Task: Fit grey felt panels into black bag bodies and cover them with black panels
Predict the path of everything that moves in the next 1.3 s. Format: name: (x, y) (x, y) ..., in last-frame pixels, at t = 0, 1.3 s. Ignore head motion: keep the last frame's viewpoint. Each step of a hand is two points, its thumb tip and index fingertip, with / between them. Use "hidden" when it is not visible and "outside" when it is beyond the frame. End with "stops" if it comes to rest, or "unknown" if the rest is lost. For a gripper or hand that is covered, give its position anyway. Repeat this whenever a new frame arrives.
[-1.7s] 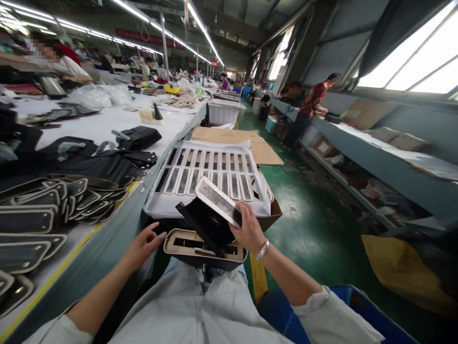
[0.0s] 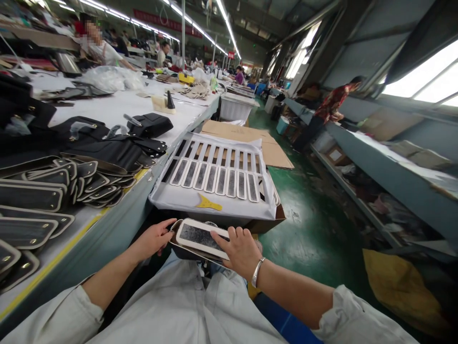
cream-edged grey felt panel with black lining: (204, 239) (215, 244)
black bag body with handle: (200, 254) (214, 254)
left hand: (176, 233)/(177, 220) (198, 266)/(208, 243)
right hand: (221, 259)/(213, 230) (241, 237)/(236, 225)

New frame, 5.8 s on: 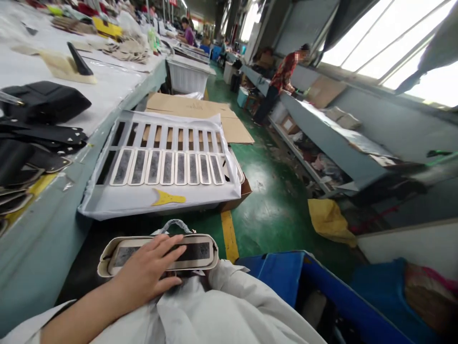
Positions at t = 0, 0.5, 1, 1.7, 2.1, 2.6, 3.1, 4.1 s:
left hand: (169, 269)/(176, 247) (177, 271)/(187, 257) (174, 283)/(185, 258) (106, 251)/(111, 254) (111, 244)/(124, 238) (102, 239)/(112, 257) (114, 247)/(103, 267) (124, 234)/(120, 248)

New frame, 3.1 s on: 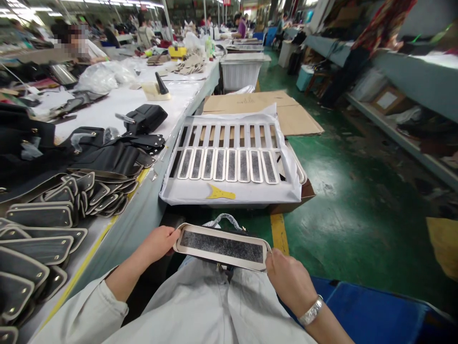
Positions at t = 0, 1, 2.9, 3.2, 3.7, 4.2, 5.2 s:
left hand: (182, 231)/(175, 245) (189, 222)/(186, 233) unknown

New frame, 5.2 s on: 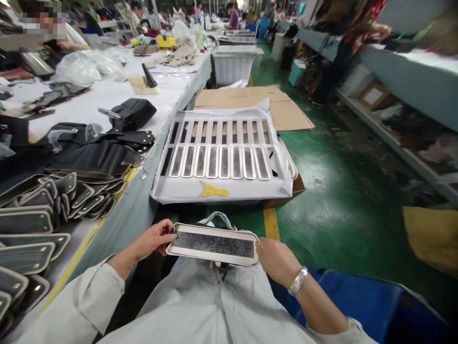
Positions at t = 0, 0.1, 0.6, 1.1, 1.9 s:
cream-edged grey felt panel with black lining: (214, 245) (209, 245) (203, 249) (200, 247) (200, 246)
black bag body with handle: (213, 259) (209, 260) (203, 254) (201, 251) (201, 250)
left hand: (178, 236)/(170, 235) (176, 236)/(168, 234) (237, 275)/(248, 262) (236, 282)/(246, 259) (236, 283)/(245, 259)
right hand: (260, 249)/(258, 255) (260, 251)/(259, 256) (256, 255)/(259, 267) (255, 252)/(262, 267) (256, 249)/(257, 265)

